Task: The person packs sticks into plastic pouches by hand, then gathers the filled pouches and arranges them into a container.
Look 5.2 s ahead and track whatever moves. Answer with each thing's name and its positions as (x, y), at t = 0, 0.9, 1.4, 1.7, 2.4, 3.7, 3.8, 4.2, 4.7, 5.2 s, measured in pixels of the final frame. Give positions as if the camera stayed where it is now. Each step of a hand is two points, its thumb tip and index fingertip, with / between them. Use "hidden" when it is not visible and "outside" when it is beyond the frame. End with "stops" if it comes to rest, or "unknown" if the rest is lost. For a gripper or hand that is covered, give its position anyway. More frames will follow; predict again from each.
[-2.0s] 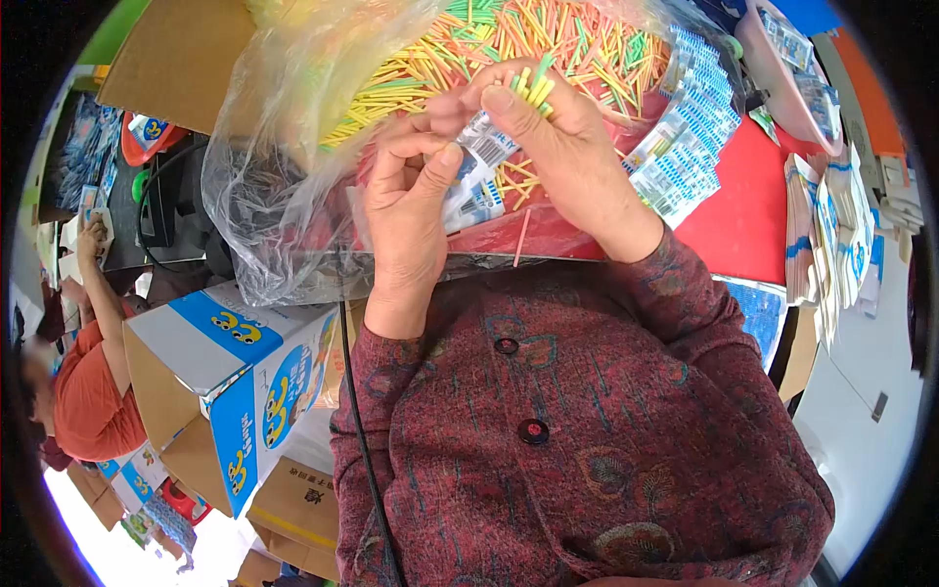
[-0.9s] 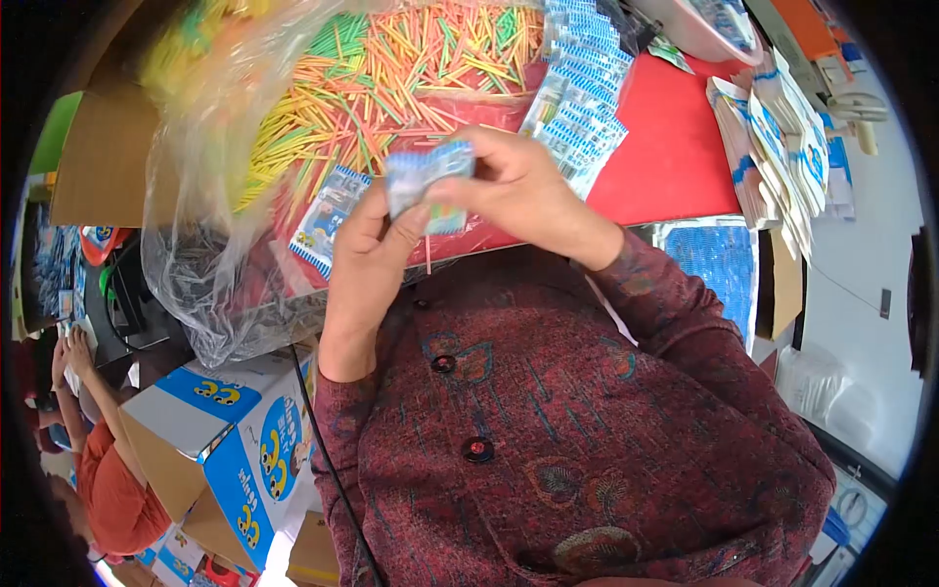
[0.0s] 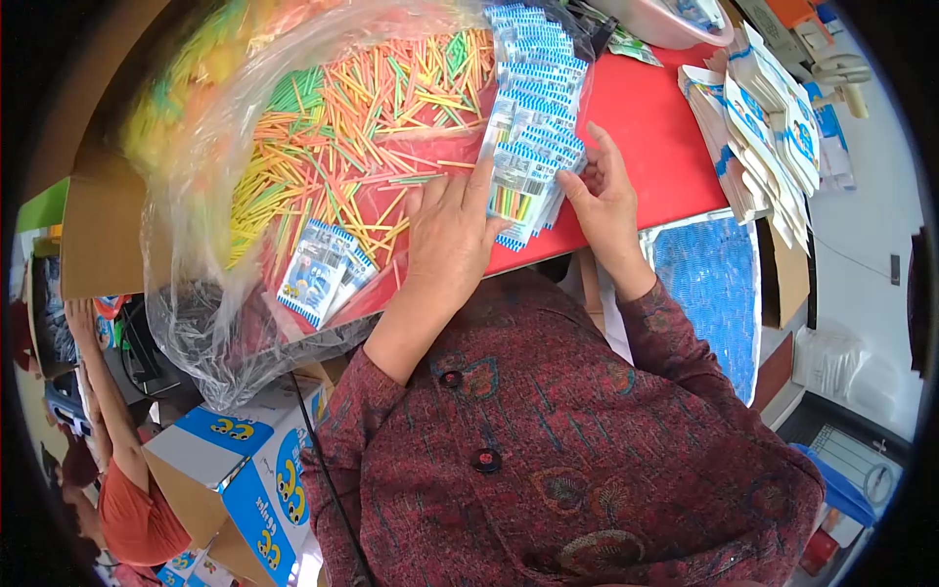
blue and white plastic pouch: (519, 191) (428, 237) stops
blue and white plastic pouch: (314, 273) (314, 273) (295, 277) (257, 273) (284, 257) (261, 267) (255, 263) (259, 265) (274, 264) (219, 269)
bunch of colored sticks: (514, 203) (428, 215) stops
left hand: (500, 226)/(486, 158) (341, 250)/(321, 233) (305, 254)/(293, 250) (294, 261)/(279, 252) (303, 250)/(301, 243) (273, 245)/(277, 241) (268, 243)/(272, 239) (270, 248)/(275, 245) (282, 247)/(287, 245) (233, 248)/(240, 246)
right hand: (556, 175)/(582, 130) (503, 161)/(496, 122) (320, 234)/(311, 217) (303, 238)/(298, 232) (312, 235)/(332, 233) (312, 114)/(318, 109) (314, 93)/(321, 95) (326, 166)/(345, 146) (329, 152)/(343, 137) (300, 187)/(304, 206)

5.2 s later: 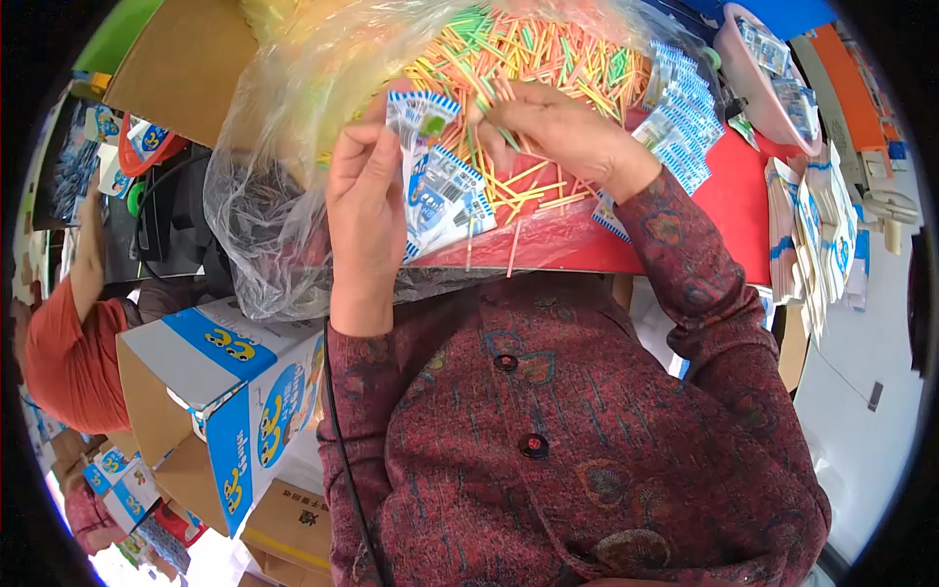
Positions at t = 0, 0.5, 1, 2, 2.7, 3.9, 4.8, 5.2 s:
blue and white plastic pouch: (417, 139) (485, 134) (418, 158) (415, 147) (447, 146) (489, 156) (486, 159) (507, 161)
bunch of colored sticks: (496, 106) hidden hidden (521, 59) (515, 97) (538, 95) (499, 109) (511, 174)
left hand: (384, 133)/(391, 136) (460, 116)/(469, 121) (388, 153)/(397, 153) (387, 132)/(405, 121) (419, 127)/(444, 105) (460, 151)/(455, 144) (455, 144)/(448, 131) (499, 155)/(481, 131)
right hand: (490, 110)/(477, 130) (469, 148)/(473, 155) (525, 83)/(505, 61) (504, 21)/(483, 41) (488, 98)/(472, 106) (580, 12)/(534, 76) (488, 125)/(477, 78) (513, 133)/(497, 81)

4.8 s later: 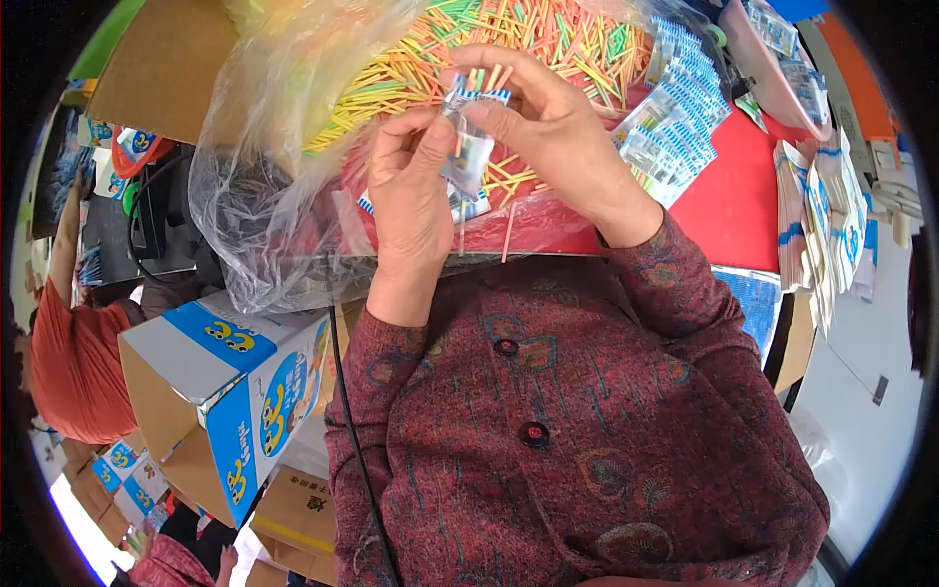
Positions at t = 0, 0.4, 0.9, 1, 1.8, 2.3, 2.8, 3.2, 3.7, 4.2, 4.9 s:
blue and white plastic pouch: (469, 142) (493, 144) (648, 176) (659, 183) (598, 208) stops
blue and white plastic pouch: (435, 175) (435, 175) (435, 175) (435, 175) (420, 170) (432, 162) (433, 170) (440, 162) (442, 157) (440, 158) (428, 146)
bunch of colored sticks: (483, 88) (497, 155) (634, 178) (650, 181) hidden hidden hidden hidden hidden hidden (625, 197)
left hand: (439, 128)/(432, 114) (485, 137)/(467, 112) (437, 176)/(428, 150) (417, 176)/(405, 151) (397, 160)/(387, 153) (424, 168)/(416, 147) (418, 163)/(414, 159) (424, 165)/(415, 163) (422, 162)/(415, 160) (423, 157)/(417, 156) (406, 149)/(406, 150)
right hand: (470, 106)/(459, 57) (497, 113)/(479, 59) (641, 162)/(640, 136) (657, 166)/(657, 144) (591, 131)/(592, 95) (447, 138)/(445, 132) (435, 133)/(452, 141) (417, 33)/(435, 31) (367, 20)/(369, 11) (377, 31)/(382, 25) (440, 37)/(452, 34)

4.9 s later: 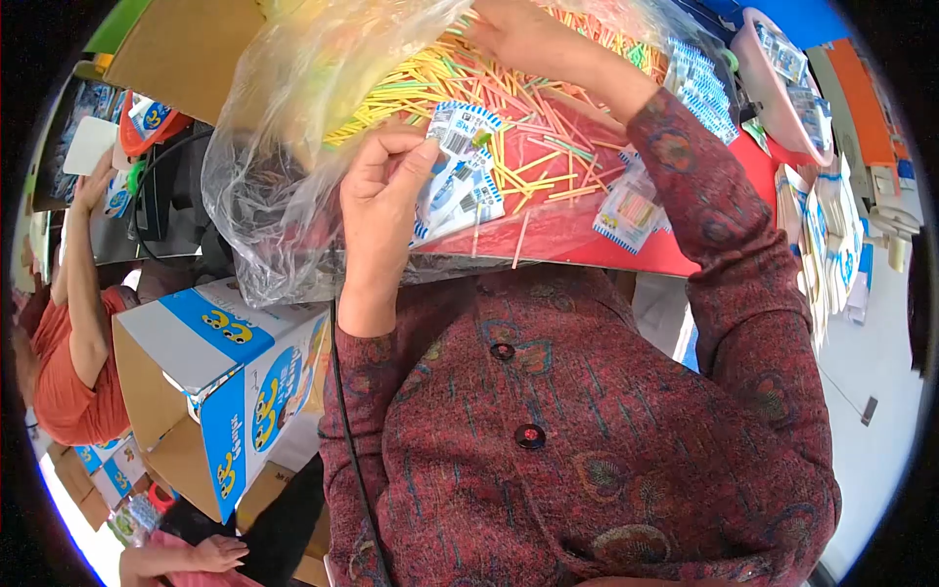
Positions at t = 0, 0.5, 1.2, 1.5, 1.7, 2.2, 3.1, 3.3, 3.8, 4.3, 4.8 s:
blue and white plastic pouch: (453, 147) (505, 90) (448, 111) (445, 113) (482, 117) (484, 146) (490, 150) (489, 147) (473, 155) (482, 157) (457, 184)
bunch of colored sticks: hidden hidden (509, 56) (501, 65) (540, 59) (559, 64) (559, 88) (566, 81) (564, 103) hidden hidden
left hand: (430, 149)/(430, 149) (472, 89)/(475, 96) (429, 107)/(454, 74) (422, 106)/(449, 78) (448, 124)/(452, 115) (462, 146)/(454, 143) (468, 147)/(462, 144) (462, 143)/(457, 141) (447, 146)/(444, 147) (455, 150)/(447, 150) (438, 168)/(422, 174)
right hand: (468, 41)/(478, 39) (493, 131)/(512, 155) (492, 47)/(467, 58) (473, 67)/(460, 78) (541, 30)/(510, 45) (590, 12)/(531, 26) (583, 67)/(532, 69) (584, 67)/(550, 67) (532, 112)/(538, 87) (521, 117)/(505, 115) (490, 126)/(495, 121)

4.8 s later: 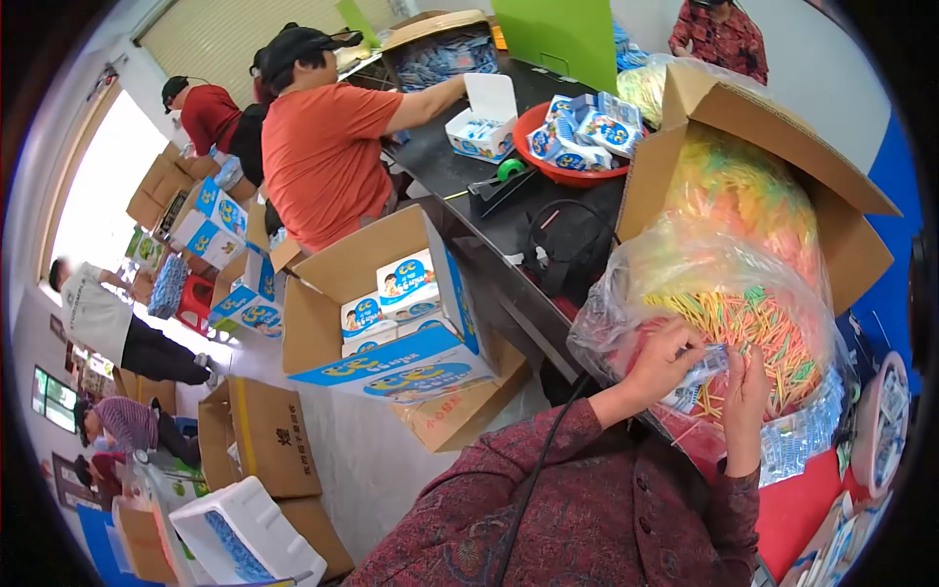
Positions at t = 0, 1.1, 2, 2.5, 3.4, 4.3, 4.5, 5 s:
blue and white plastic pouch: (701, 370) (693, 364) (704, 366) (694, 361) (687, 358) (716, 341) (706, 339) (703, 344)
bunch of colored sticks: hidden hidden (761, 337) (745, 327) hidden (712, 349) (701, 347) (700, 353)
left hand: (700, 355)/(694, 352) (684, 347)/(681, 354) (695, 353)/(696, 357) (685, 346)/(686, 347) (682, 338)/(678, 342) (702, 331)/(705, 329) (698, 335)/(701, 329) (691, 335)/(698, 329)
right hand: (734, 354)/(734, 354) (762, 345)/(752, 333) (764, 334)/(746, 325) (754, 323)/(735, 312) (712, 332)/(702, 324) (759, 338)/(759, 316) (747, 351)/(746, 341) (735, 348)/(739, 349)

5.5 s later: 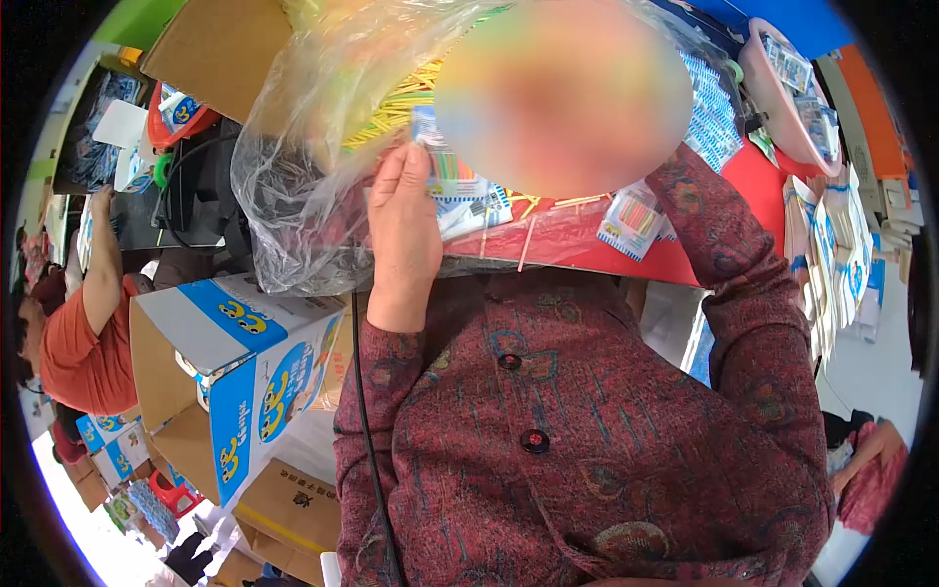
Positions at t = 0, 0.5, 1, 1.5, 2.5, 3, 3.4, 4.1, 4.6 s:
blue and white plastic pouch: (448, 161) (432, 149) (451, 171) (464, 186) (640, 216) (645, 219) (667, 215) (678, 177) (676, 182)
bunch of colored sticks: (455, 170) (437, 165) (454, 178) (528, 190) (641, 220) (641, 224) (658, 221) (670, 186) (670, 189)
stack of filled blue and white pouches: (712, 117) (712, 117) (712, 117) (712, 117) (712, 117) (712, 117) (733, 164) (748, 133) (748, 138)
left hand: (412, 153)/(427, 143) (395, 150)/(407, 139) (416, 155)/(435, 145) (436, 156)/(455, 147) (520, 206)/(513, 182) (629, 232)/(643, 179) (643, 228)/(670, 173) (651, 196)/(667, 107) (666, 201)/(671, 105)
right hand: (526, 102)/(527, 98) (525, 132)/(518, 125) (525, 99)/(519, 92) (496, 120)/(478, 103) (656, 207)/(657, 174) (720, 190)/(728, 178) (723, 198)/(720, 191) (727, 177)/(728, 163) (734, 178)/(723, 164)

